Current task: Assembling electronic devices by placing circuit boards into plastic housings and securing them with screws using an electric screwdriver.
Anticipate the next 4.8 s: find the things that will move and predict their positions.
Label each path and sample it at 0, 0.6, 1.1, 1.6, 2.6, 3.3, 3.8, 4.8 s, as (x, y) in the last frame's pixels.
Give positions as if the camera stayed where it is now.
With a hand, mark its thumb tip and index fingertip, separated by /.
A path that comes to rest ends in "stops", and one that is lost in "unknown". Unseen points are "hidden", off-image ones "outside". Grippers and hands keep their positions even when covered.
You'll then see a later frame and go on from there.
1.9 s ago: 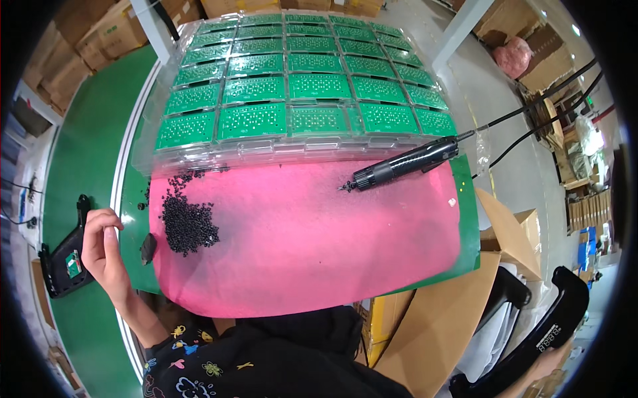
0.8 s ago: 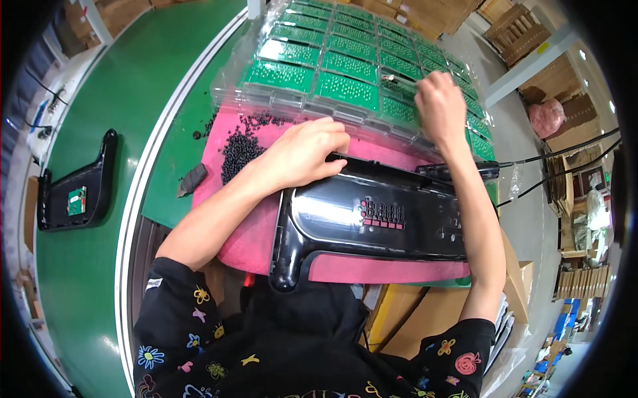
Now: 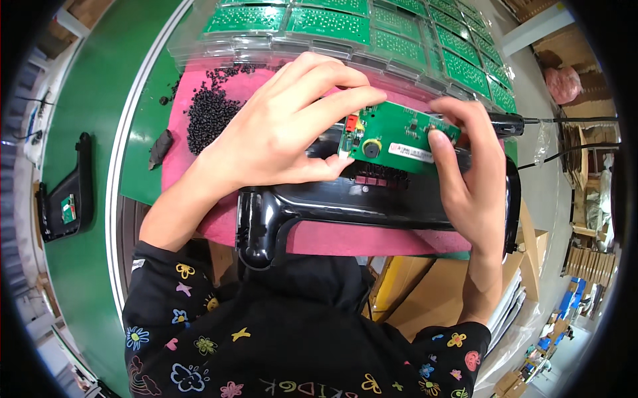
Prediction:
green circuit board: (399, 136) (383, 188) (377, 169) (376, 169) (378, 160) stops
black electric screwdriver: (503, 124) (503, 124) (503, 124) (503, 124) (472, 91) (451, 90) (451, 106) (449, 66)
left hand: (335, 150)/(378, 95) (332, 198)/(370, 155) (332, 182)/(361, 137) (333, 183)/(359, 137) (256, 94)/(254, 85) (359, 143)/(354, 125) (370, 166)/(364, 162) (357, 156)/(352, 145)
right hand: (438, 126)/(440, 116) (410, 229)/(428, 177) (412, 195)/(420, 154) (411, 195)/(419, 153) (496, 90)/(545, 95) (541, 130)/(519, 95) (535, 176)/(524, 127) (479, 104)/(480, 80)

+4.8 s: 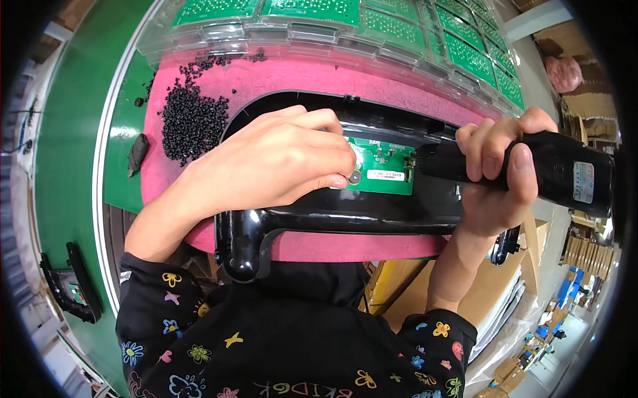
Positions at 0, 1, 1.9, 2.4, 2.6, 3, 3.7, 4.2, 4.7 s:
black electric screwdriver: (513, 167) (471, 201) (457, 221) (451, 207) (441, 208) (413, 140) (421, 242) (390, 253) (303, 306)
left hand: (341, 188)/(334, 173) (338, 186)/(324, 167) (327, 183)/(324, 160) (316, 128)/(312, 117) (317, 135)/(312, 126) (302, 152)/(300, 141) (312, 181)/(310, 166) (310, 186)/(309, 167) (302, 149)/(299, 137)
right hand: (520, 151)/(527, 107) (556, 229)/(558, 171) (535, 265)/(552, 188) (504, 245)/(534, 149) (475, 229)/(512, 146) (350, 141)/(360, 55) (536, 301)/(554, 204) (508, 312)/(523, 202) (337, 328)/(362, 206)

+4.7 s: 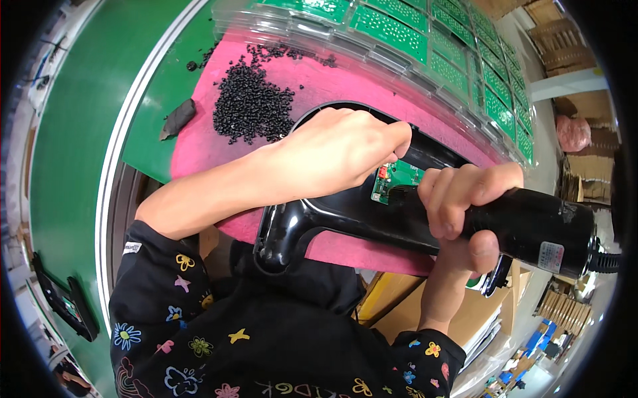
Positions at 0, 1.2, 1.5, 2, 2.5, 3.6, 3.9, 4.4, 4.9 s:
black plastic housing: (369, 204) (369, 204) (369, 204) (369, 204) (369, 204) (388, 218) (390, 236) (76, 57) (71, 100)
green circuit board: (399, 179) (399, 179) (399, 179) (399, 179) (399, 179) (403, 208) (404, 217) (75, 65) (69, 112)
black electric screwdriver: (503, 224) (507, 243) (528, 243) (530, 227) (518, 232) (493, 156) stops
left hand: (387, 158)/(387, 147) (387, 198)/(417, 182) (387, 188)/(402, 179) (380, 188)/(392, 183) (379, 196)/(389, 190) (371, 157)/(363, 142) (350, 167)/(360, 143) (53, 141)/(57, 124) (52, 130)/(59, 117)
right hand: (481, 265)/(490, 192) (542, 300)/(558, 239) (564, 296)/(585, 219) (530, 262)/(541, 209) (524, 266)/(542, 223) (546, 175)/(546, 168) (547, 309)/(572, 314) (517, 336)/(529, 351) (526, 319)/(539, 344)

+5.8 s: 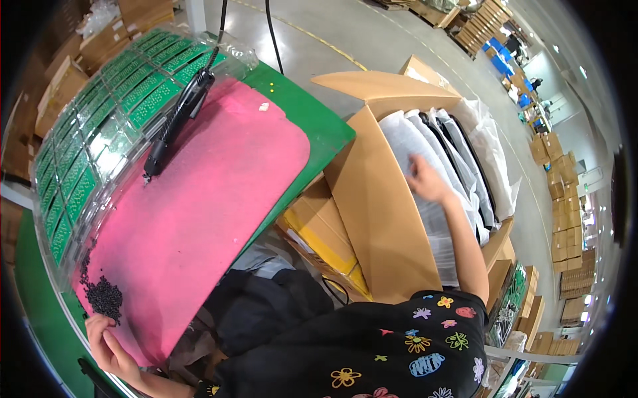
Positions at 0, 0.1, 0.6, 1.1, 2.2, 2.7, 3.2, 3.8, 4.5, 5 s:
black plastic housing: hidden hidden hidden (407, 141) hidden (173, 250) (172, 237) stops
green circuit board: (95, 123) (95, 123) (95, 123) (95, 123) (95, 123) (90, 127) (85, 131) (96, 231) (161, 277) (144, 258)
left hand: (106, 327)/(106, 320) (106, 326)/(106, 318) (151, 372)/(112, 367) unknown
right hand: (406, 177)/(410, 158) (393, 196)/(396, 177) (393, 201)/(387, 193) (416, 184)/(423, 179) unknown

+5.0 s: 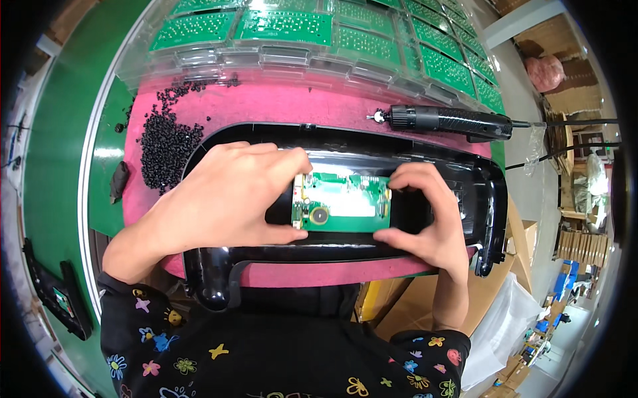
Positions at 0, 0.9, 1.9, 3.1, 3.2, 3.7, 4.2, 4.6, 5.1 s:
black electric screwdriver: (451, 120) (451, 120) (441, 107) (434, 174) (432, 172) (446, 194) (443, 197) (427, 208) (474, 164)
green circuit board: (342, 202) (324, 186) (317, 172) stops
left hand: (293, 228)/(305, 174) (273, 213)/(289, 154) (249, 150)/(237, 144) (286, 166)/(283, 152) (284, 159)/(280, 146) (291, 170)/(286, 158) (288, 171)/(293, 152) (281, 181)/(276, 161) (260, 143)/(260, 146)
right hand: (381, 233)/(397, 186) (364, 215)/(375, 169) (474, 110)/(491, 94) (503, 235)/(504, 154) (487, 216)/(495, 143) (516, 268)/(541, 190) (507, 278)/(535, 196) (452, 303)/(497, 219) (502, 148)/(501, 102)

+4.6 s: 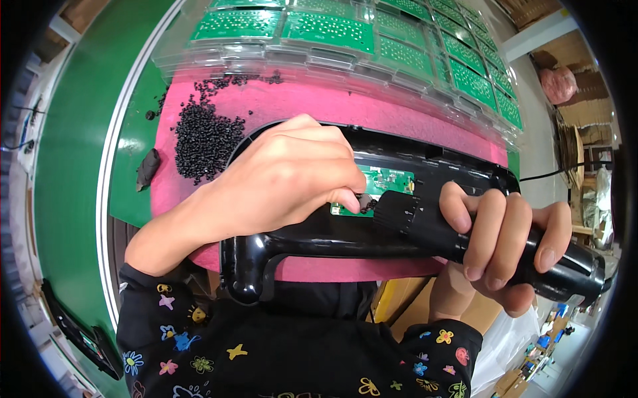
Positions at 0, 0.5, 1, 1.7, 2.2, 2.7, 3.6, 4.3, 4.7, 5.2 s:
black electric screwdriver: (483, 242) (517, 203) (509, 188) (509, 176) (494, 217) (481, 226) (456, 209) (464, 203) (461, 149) (475, 216)
left hand: (352, 209)/(349, 189) (332, 169)/(333, 172) (339, 210)/(338, 196) (340, 201)/(345, 186) (354, 201)/(355, 189) (344, 171)/(342, 160) (338, 179)/(341, 165) (338, 154)/(323, 147) (331, 167)/(326, 153) (341, 184)/(339, 168)
right hand: (511, 321)/(544, 264) (547, 202)/(551, 163) (511, 177)/(516, 142) (474, 159)/(490, 130) (554, 249)/(563, 209) (523, 282)/(546, 224) (502, 251)/(520, 186) (461, 222)/(488, 155) (402, 146)/(410, 100) (542, 277)/(553, 198)

